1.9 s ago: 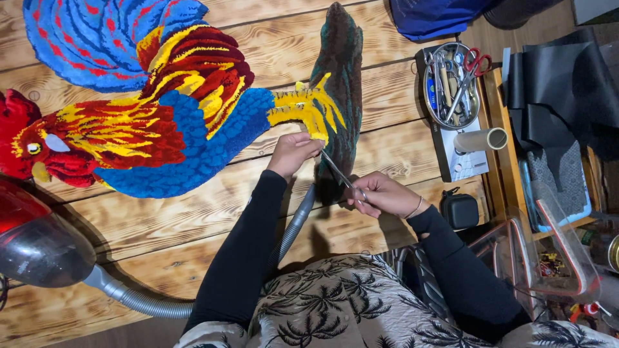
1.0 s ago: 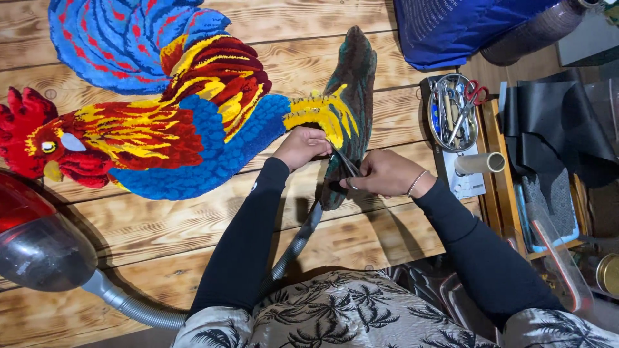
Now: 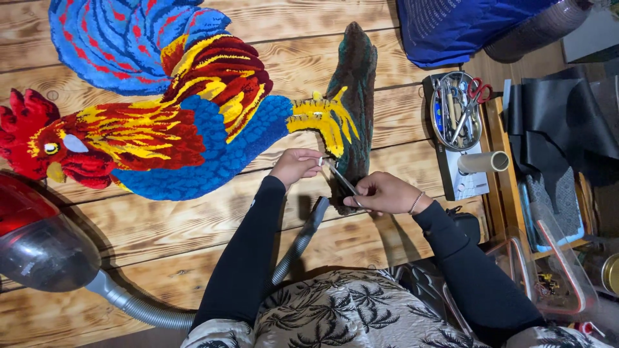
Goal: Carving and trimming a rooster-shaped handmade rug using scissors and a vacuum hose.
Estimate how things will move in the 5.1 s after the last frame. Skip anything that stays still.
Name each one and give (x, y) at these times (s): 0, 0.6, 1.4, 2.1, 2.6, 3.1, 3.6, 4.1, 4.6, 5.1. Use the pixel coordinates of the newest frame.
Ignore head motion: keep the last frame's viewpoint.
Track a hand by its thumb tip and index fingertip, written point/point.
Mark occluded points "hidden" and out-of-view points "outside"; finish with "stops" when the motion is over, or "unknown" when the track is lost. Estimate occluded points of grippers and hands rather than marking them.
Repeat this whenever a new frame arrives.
metal scissors: (345, 183) (329, 154) (358, 176) (347, 202) (344, 202) (347, 199) (347, 200) (345, 195) (348, 191) (351, 196)
small white backing scrap: (320, 161) (310, 176) hidden hidden hidden hidden hidden hidden hidden hidden
left hand: (317, 161)/(321, 156) (309, 180)/(311, 173) (332, 151)/(327, 157) (337, 170)/(327, 143) (335, 167)/(324, 141) (333, 166)/(330, 147) (326, 178)/(324, 170) (334, 166)/(332, 169) (332, 168)/(329, 173) (328, 184)/(320, 183)
right hand: (347, 204)/(374, 207) (330, 176)/(333, 164) (351, 191)/(350, 194) (343, 220)/(340, 224) (342, 221)/(345, 232) (346, 214)/(345, 228) (345, 216)/(348, 230) (343, 210)/(344, 224) (350, 200)/(346, 214) (351, 206)/(350, 220)

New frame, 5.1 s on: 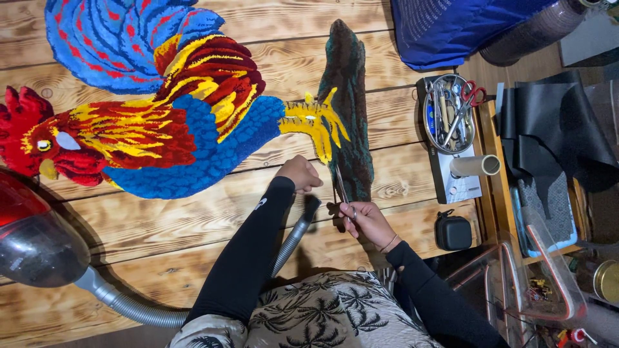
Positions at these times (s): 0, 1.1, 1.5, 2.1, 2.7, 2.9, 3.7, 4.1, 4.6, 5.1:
metal scissors: (344, 195) (331, 190) stops
left hand: (322, 182)/(314, 182) (320, 163)/(316, 160) stops
right hand: (344, 206)/(342, 220) (334, 214)/(339, 218) (334, 213)/(339, 215) (333, 210)/(329, 214) (333, 211)/(329, 212) (334, 211)/(329, 213) (336, 209)/(338, 216) stops

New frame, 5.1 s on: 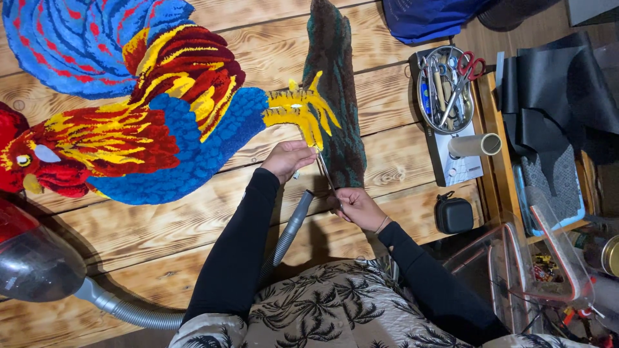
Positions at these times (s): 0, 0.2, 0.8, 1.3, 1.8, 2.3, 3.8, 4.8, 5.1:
right hand: (337, 201)/(337, 208) (338, 199)/(342, 208) (339, 201)/(348, 205) (331, 200)/(345, 204) (337, 199)/(347, 202) (331, 197)/(330, 200) (314, 207)/(327, 175) (308, 203)/(323, 171) (316, 196)/(324, 162)

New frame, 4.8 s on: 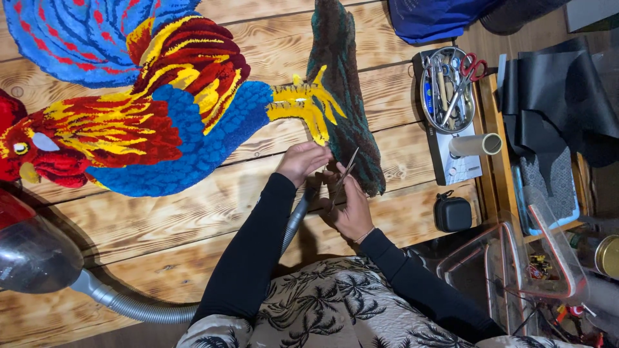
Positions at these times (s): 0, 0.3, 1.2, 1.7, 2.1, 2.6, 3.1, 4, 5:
metal scissors: (343, 176) (343, 175) (369, 158) (367, 169) (365, 170) (366, 170) (359, 172) (361, 174) (344, 176)
left hand: (322, 149)/(326, 147) (324, 150)/(326, 151) (321, 153)/(319, 155) (317, 136)/(316, 133) (319, 147)/(318, 146) (320, 142)/(322, 140) (324, 138)/(321, 141) (329, 150)/(325, 150) (307, 141)/(315, 140)
right hand: (318, 201)/(332, 170) (325, 194)/(334, 161) (341, 179)/(351, 152) (343, 186)/(350, 170) (342, 187)/(349, 171) (343, 186)/(350, 170) (341, 190)/(346, 177) (344, 187)/(347, 175) (337, 198)/(336, 198)

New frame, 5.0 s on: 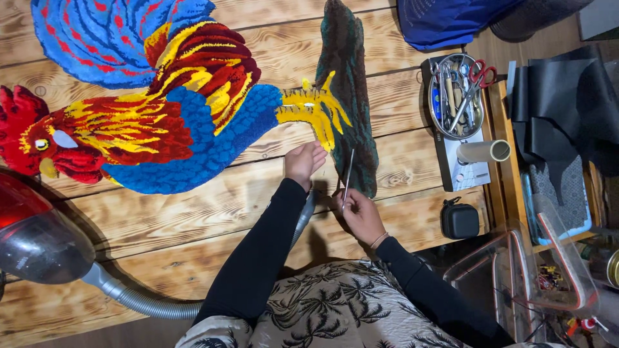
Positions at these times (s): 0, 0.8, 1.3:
left hand: (312, 144)/(319, 143) (320, 147)/(317, 144) (321, 152)/(320, 149)

